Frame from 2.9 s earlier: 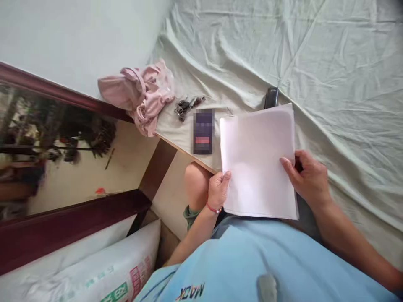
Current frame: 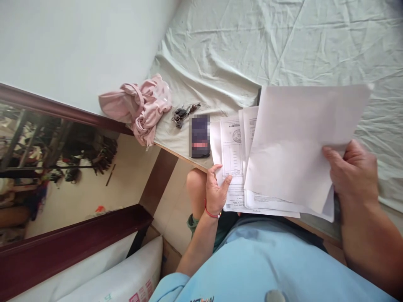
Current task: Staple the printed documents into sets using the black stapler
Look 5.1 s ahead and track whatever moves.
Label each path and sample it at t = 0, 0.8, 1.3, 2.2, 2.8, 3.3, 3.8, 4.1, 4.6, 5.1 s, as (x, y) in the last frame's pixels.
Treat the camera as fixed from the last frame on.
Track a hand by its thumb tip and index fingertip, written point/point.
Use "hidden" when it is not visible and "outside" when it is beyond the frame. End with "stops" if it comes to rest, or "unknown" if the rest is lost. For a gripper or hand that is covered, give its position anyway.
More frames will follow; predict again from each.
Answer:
stack of white printed documents: (283, 153) (291, 150) (296, 148) (293, 151) (290, 154) (278, 159) (278, 158) (293, 150) (271, 163) (270, 164)
left hand: (231, 174)/(220, 167) (226, 175)/(230, 178) (226, 177)/(229, 178) (223, 177)/(228, 178) (225, 177)/(230, 178) (232, 178)/(234, 184) (233, 176)/(230, 172) (232, 177)/(217, 159) (232, 176)/(236, 174) (232, 176)/(235, 174)

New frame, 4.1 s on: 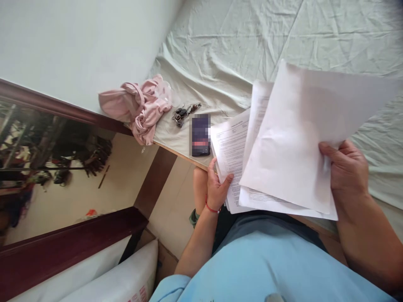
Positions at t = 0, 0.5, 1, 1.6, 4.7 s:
stack of white printed documents: (290, 147) (269, 161) (268, 162) (292, 145) (269, 161)
left hand: (232, 174)/(217, 158) (232, 174)/(235, 171) (232, 174)/(235, 172) (231, 173)/(230, 165) (233, 172)/(228, 157)

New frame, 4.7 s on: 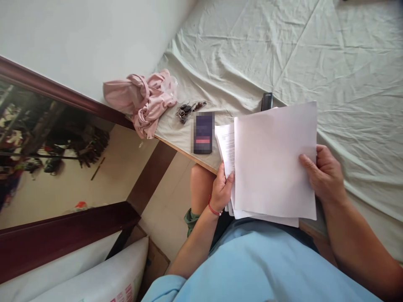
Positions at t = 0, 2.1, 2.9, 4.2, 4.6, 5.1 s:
stack of white printed documents: (271, 164) (274, 176) (273, 181) stops
left hand: (233, 172)/(229, 157) (242, 188)/(246, 190) (236, 174)/(232, 168) (233, 171)/(227, 163) (237, 172)/(234, 172) (236, 173)/(239, 178)

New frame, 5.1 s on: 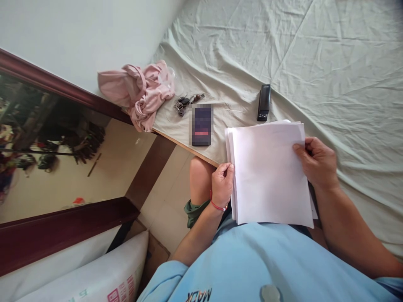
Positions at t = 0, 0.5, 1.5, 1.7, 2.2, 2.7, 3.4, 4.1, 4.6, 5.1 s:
stack of white printed documents: (269, 174) (268, 174) (270, 175) (270, 174) (265, 176) (273, 182) (270, 179) (272, 182) (279, 168) (279, 169)
left hand: (234, 164)/(236, 169) (229, 161)/(231, 170) (245, 166)/(238, 171) (242, 167)/(241, 169) (241, 179)/(242, 172) (254, 189)/(257, 189) (240, 142)/(239, 152) (247, 143)/(248, 151) (256, 137)/(250, 146) unknown
right hand: (294, 147)/(294, 145) (294, 146)/(294, 147) (294, 146)/(293, 146) (295, 147)/(295, 142) (286, 151)/(285, 143) (279, 133)/(274, 122) (255, 132)/(253, 134) (253, 136)/(249, 130) (274, 117)/(275, 124) unknown

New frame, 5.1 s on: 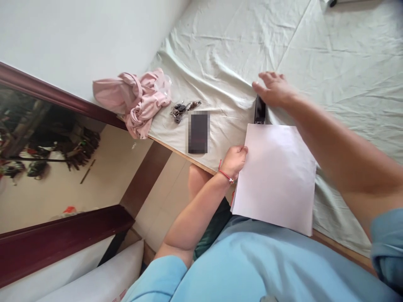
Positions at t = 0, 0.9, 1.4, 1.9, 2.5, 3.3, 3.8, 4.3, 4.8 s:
stack of white printed documents: (277, 177) (277, 179) (264, 185) (261, 173) (267, 171) (267, 165) (278, 163) (285, 168) (273, 167)
black stapler: (260, 111) (260, 120) (268, 107) stops

